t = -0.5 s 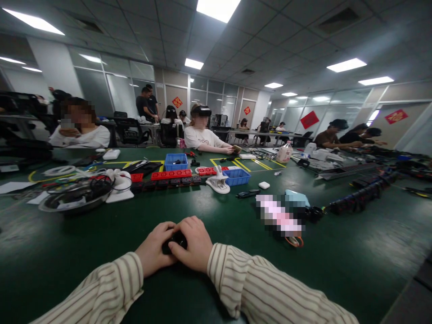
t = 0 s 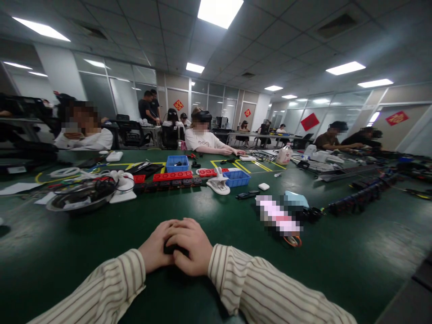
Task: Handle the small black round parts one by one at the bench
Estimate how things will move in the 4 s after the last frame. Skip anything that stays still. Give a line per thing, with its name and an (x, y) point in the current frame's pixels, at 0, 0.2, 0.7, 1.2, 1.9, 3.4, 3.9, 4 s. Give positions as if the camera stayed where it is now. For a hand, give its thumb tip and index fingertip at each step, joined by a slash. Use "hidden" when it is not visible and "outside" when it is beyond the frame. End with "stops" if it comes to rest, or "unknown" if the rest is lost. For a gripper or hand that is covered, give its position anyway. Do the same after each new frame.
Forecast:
left hand: (178, 254)/(184, 229) (180, 257)/(181, 231) (178, 252)/(183, 240) (181, 257)/(179, 234) (175, 259)/(181, 232) (178, 254)/(179, 241) (176, 260)/(183, 230) (176, 261)/(181, 225)
right hand: (176, 255)/(169, 252) (178, 237)/(179, 230) (175, 243)/(174, 237) (174, 241)/(176, 226) (179, 245)/(162, 238) (170, 243)/(180, 235) (177, 237)/(172, 231) (177, 235)/(176, 226)

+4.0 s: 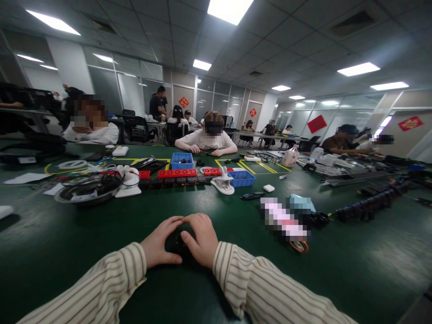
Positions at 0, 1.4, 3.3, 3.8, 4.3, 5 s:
small black round part: (179, 242) (179, 243) (178, 246) (178, 247) (174, 250) (178, 248)
left hand: (180, 259)/(186, 223) (182, 261)/(181, 238) (180, 262)/(184, 242) unknown
right hand: (183, 233)/(181, 225) (170, 248)/(182, 233) unknown

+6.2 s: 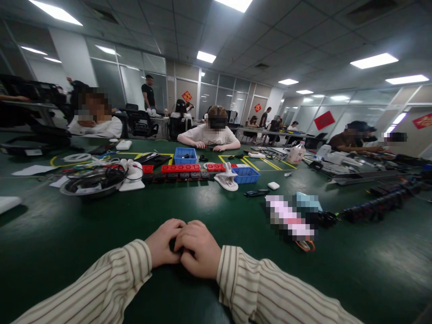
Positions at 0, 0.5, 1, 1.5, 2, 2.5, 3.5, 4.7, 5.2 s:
small black round part: (177, 246) (184, 241) (181, 247) (185, 242) (183, 245) (184, 242) (184, 241) (184, 240) (182, 249)
left hand: (183, 255)/(188, 244) (187, 263)/(189, 228) (182, 255)/(188, 244) (186, 264)/(190, 232) (183, 255)/(192, 239) (186, 262)/(193, 228) (187, 253)/(192, 232) (185, 252)/(188, 234) (182, 256)/(192, 235)
right hand: (184, 253)/(177, 255) (175, 246)/(185, 229) (183, 250)/(177, 248) (182, 237)/(186, 221) (184, 247)/(179, 242) (174, 249)/(184, 230) (174, 247)/(177, 228) (175, 247)/(183, 230) (184, 253)/(175, 254)

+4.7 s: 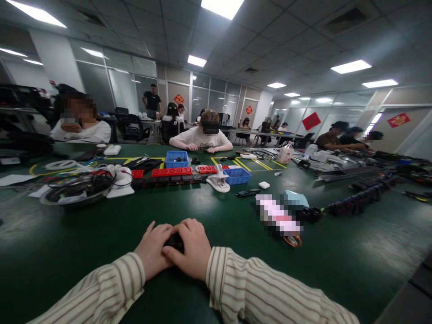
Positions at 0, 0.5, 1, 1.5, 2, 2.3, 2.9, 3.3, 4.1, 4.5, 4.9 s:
small black round part: (174, 244) (172, 253) (174, 245) (169, 251) (174, 245) (171, 253) (175, 246) (173, 248) (174, 247) (171, 252) (175, 248)
left hand: (176, 256)/(178, 238) (172, 260)/(183, 239) (177, 259)/(180, 243) (172, 261)/(180, 250) (179, 262)/(181, 242) (175, 262)/(181, 250) (178, 265)/(179, 239) (171, 261)/(180, 247) (176, 260)/(181, 241) (173, 260)/(178, 253) (178, 274)/(179, 242)
right hand: (164, 252)/(172, 234) (173, 257)/(163, 258) (164, 249)/(173, 240) (168, 260)/(158, 262) (166, 249)/(174, 239) (167, 257)/(164, 254) (161, 254)/(179, 240) (165, 256)/(174, 241) (167, 252)/(175, 240) (175, 256)/(166, 256) (172, 241)/(178, 231)

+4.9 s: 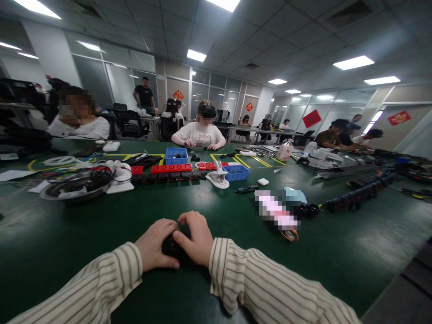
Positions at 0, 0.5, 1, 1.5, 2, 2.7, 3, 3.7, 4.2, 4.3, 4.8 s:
left hand: (178, 266)/(179, 236) (173, 260)/(184, 242) (176, 266)/(183, 232) (173, 256)/(180, 245) (178, 268)/(181, 232) (172, 255)/(180, 244) (178, 265)/(182, 233) (172, 256)/(183, 238) (176, 255)/(182, 236) (173, 254)/(182, 237) (179, 258)/(182, 232)
right hand: (172, 235)/(178, 225) (166, 243)/(170, 238) (167, 243)/(174, 230) (174, 250)/(168, 247) (168, 241)/(174, 227) (173, 249)/(167, 245) (167, 245)/(174, 227) (175, 251)/(164, 247) (168, 244)/(175, 233) (167, 246)/(173, 235) (167, 245)/(172, 226)

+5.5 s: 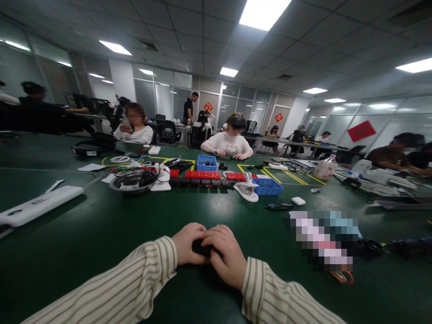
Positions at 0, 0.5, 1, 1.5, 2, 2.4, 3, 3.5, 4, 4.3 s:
left hand: (207, 263)/(210, 246) (210, 265)/(209, 239) (207, 267)/(214, 242) (209, 260)/(208, 242) (209, 270)/(213, 236) (211, 262)/(210, 243) (210, 268)/(213, 237) (204, 260)/(211, 246) (211, 269)/(211, 238) (208, 262)/(212, 240)
right hand: (214, 253)/(201, 247) (203, 245)/(210, 235) (209, 254)/(199, 245) (204, 248)/(208, 239) (207, 254)/(201, 238) (205, 245)/(209, 238) (207, 253)/(203, 237) (210, 251)/(204, 243) (209, 249)/(208, 234) (204, 249)/(206, 238)

